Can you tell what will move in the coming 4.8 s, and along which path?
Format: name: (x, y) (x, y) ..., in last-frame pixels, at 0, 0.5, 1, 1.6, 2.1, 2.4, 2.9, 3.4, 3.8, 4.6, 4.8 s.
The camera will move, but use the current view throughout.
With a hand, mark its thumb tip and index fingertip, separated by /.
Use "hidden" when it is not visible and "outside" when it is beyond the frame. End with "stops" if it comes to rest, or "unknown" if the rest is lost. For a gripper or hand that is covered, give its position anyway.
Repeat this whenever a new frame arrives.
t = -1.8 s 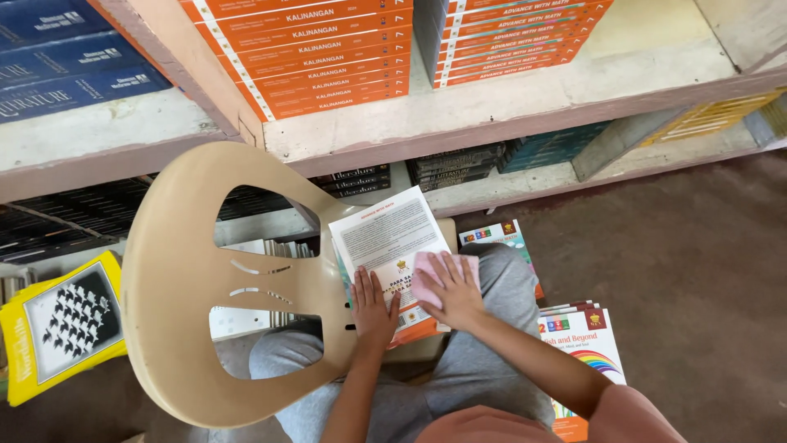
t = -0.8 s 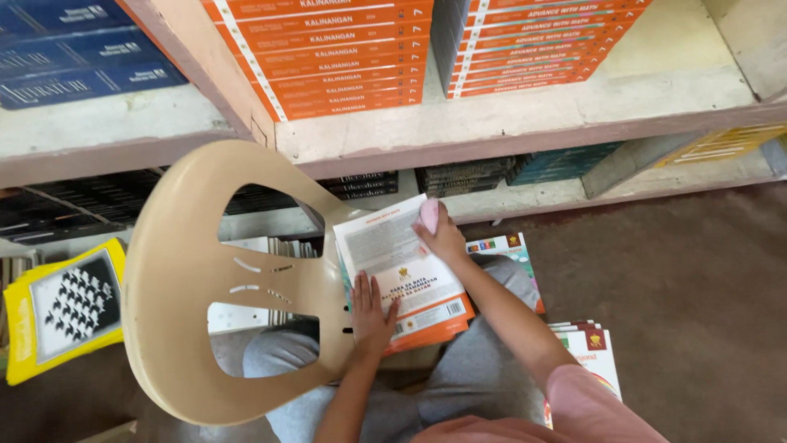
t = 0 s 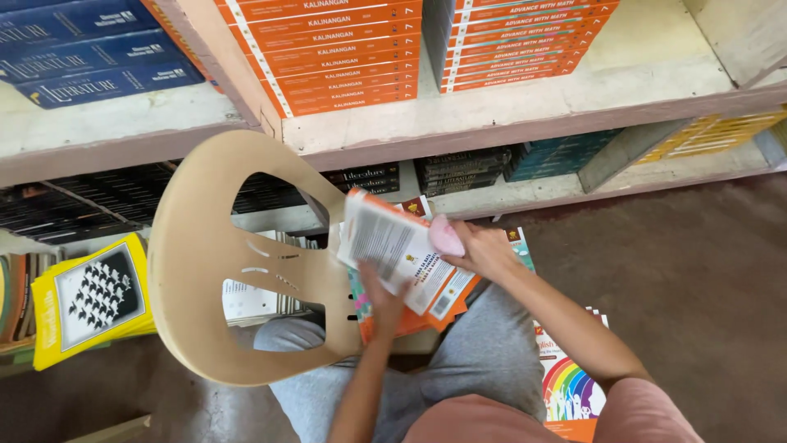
pink cleaning cloth: (445, 236) (429, 242) (429, 235) (334, 287) (453, 223) (415, 242) (324, 294) (422, 236) (436, 226) (374, 258) (427, 234)
Advance with Math textbook, teal and orange: (403, 255) (390, 269) (397, 260) (412, 254) (402, 263) (402, 262) (409, 253) (399, 263) stops
left hand: (415, 278)/(365, 258) (377, 291)/(354, 277) (381, 284)/(368, 271) (373, 290)/(361, 286) (382, 290)/(365, 283) (380, 290)/(363, 283) (372, 295)/(359, 284) (383, 294)/(363, 288) (380, 293)/(364, 285) (376, 296)/(360, 282) (374, 296)/(360, 283)
right hand: (447, 259)/(455, 227) (439, 246)/(432, 226) (426, 241)/(433, 217) (344, 293)/(342, 266) (452, 240)/(456, 208) (411, 246)/(418, 226) (328, 303)/(333, 275) (422, 250)/(429, 220) (429, 248)/(440, 211) (380, 283)/(377, 244) (429, 255)/(428, 217)

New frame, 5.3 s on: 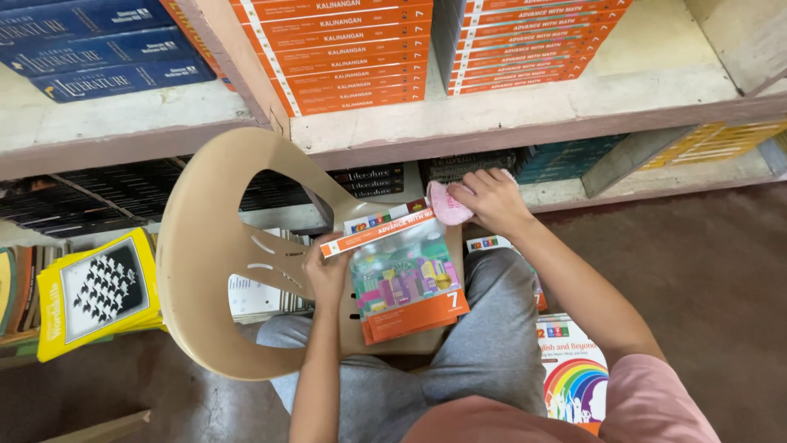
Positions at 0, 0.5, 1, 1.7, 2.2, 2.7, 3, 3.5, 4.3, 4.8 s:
pink cleaning cloth: (449, 203) (461, 269) (443, 237) (369, 239) (453, 211) (391, 258) (410, 275) (464, 240) (412, 295) (410, 309)
Advance with Math textbook, teal and orange: (396, 237) (409, 244) (408, 240) (416, 240) (408, 242) (420, 237) (415, 240) (412, 225) (417, 221) (413, 228)
left hand: (359, 248)/(342, 239) (388, 308)/(375, 284) (405, 301)/(358, 258) (405, 303)/(352, 263) (403, 304)/(359, 258) (399, 303)/(356, 257) (394, 311)/(362, 259) (399, 287)/(365, 249) (388, 282)/(367, 254) (400, 292)/(360, 252)
right hand: (451, 206)/(456, 190) (466, 261)/(463, 259) (428, 269)/(424, 233) (357, 263)/(348, 240) (438, 232)/(435, 209) (376, 286)/(370, 261) (413, 301)/(395, 278) (464, 261)/(447, 245) (407, 317)/(394, 298) (436, 275)/(432, 244)

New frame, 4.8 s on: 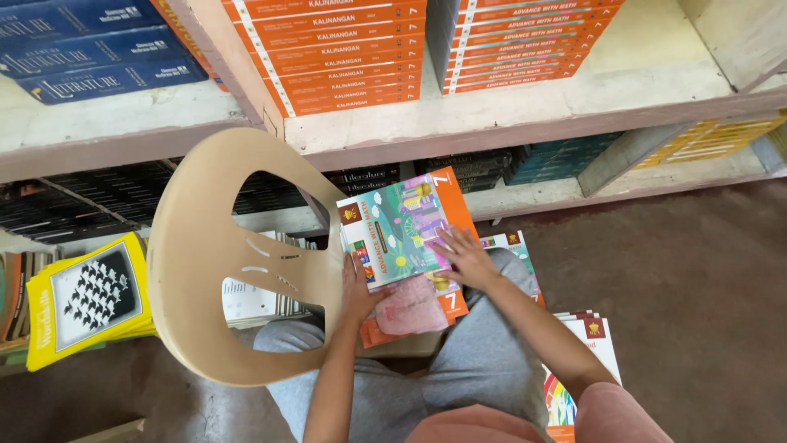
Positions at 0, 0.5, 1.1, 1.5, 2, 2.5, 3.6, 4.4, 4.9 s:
Advance with Math textbook, teal and orange: (408, 229) (409, 228) (412, 233) (423, 253) (464, 215) (557, 79) outside outside outside
left hand: (396, 293)/(355, 253) (396, 289)/(353, 251) (398, 288)/(357, 255) (404, 308)/(361, 274) (436, 287)/(383, 234) (503, 173)/(450, 101) outside outside outside
right hand: (432, 276)/(428, 245) (447, 274)/(445, 231) (454, 266)/(450, 226) (469, 282)/(466, 246) (515, 265)/(523, 216) (596, 167)/(630, 110) outside outside outside

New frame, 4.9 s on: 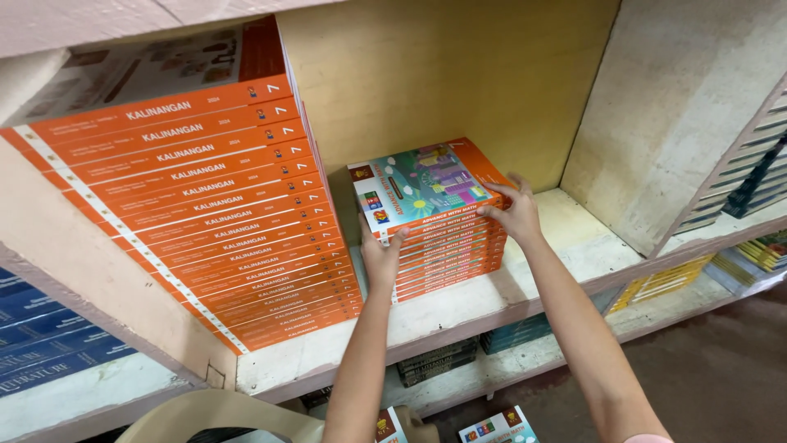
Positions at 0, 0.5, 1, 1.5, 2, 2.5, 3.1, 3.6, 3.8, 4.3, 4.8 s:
Advance with Math textbook, teal and orange: (386, 428) (386, 428) (386, 428) (386, 428) (386, 428) (386, 428) (386, 428) outside outside stops
left hand: (415, 226)/(365, 212) (414, 247)/(371, 225) (417, 303)/(397, 263) (388, 401)/(360, 358) outside outside outside outside outside outside outside
right hand: (476, 211)/(486, 184) (478, 222)/(488, 192) (449, 295)/(446, 252) (406, 424)/(387, 378) outside outside outside outside outside outside outside

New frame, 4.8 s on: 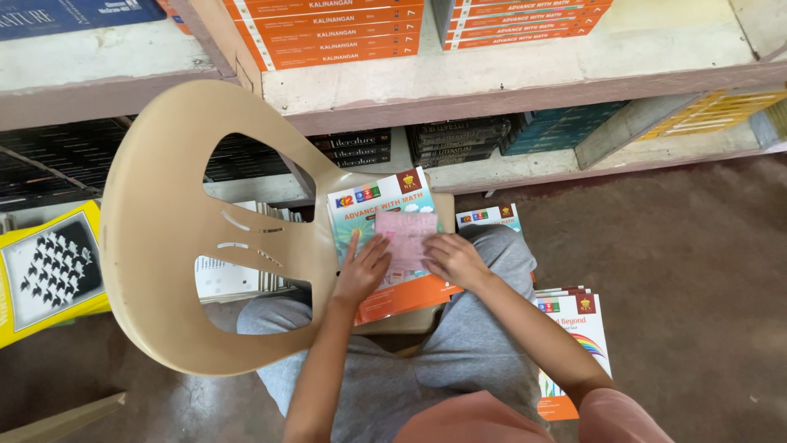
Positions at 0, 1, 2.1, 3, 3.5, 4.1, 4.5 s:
pink cleaning cloth: (406, 240) (428, 250) (412, 264) (367, 202) (399, 281) (368, 194) (380, 228)
Advance with Math textbook, teal and orange: (393, 245) (401, 236) (409, 237) (407, 243) stops
left hand: (389, 257)/(389, 256) (380, 263)/(357, 242) (372, 260)/(360, 239) (372, 263)/(353, 241) (369, 263)/(355, 238) (376, 263)/(349, 240) (365, 259)/(349, 238)
right hand: (422, 260)/(426, 255) (411, 276)/(408, 243) (392, 295)/(389, 259) (349, 228)/(346, 197) (384, 313)/(375, 280) (347, 213)/(343, 184) (364, 252)/(356, 221)

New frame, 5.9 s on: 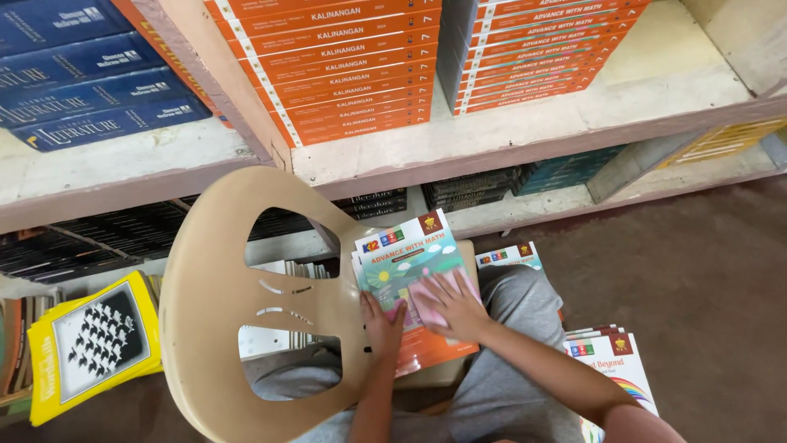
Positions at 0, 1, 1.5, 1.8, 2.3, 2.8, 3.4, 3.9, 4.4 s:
pink cleaning cloth: (443, 297) (437, 244) (437, 302) (425, 243) (377, 246) (429, 305) (402, 241) (442, 304) (428, 231)
left hand: (409, 305)/(368, 291) (406, 304)/(388, 282) stops
right hand: (426, 323)/(416, 292) (416, 261)/(411, 233) (422, 327)/(412, 295) (405, 267)/(399, 238) (364, 268)/(356, 243) (411, 334)/(403, 305) (382, 260)/(378, 234) (427, 332)/(418, 302) (408, 248)/(405, 220)

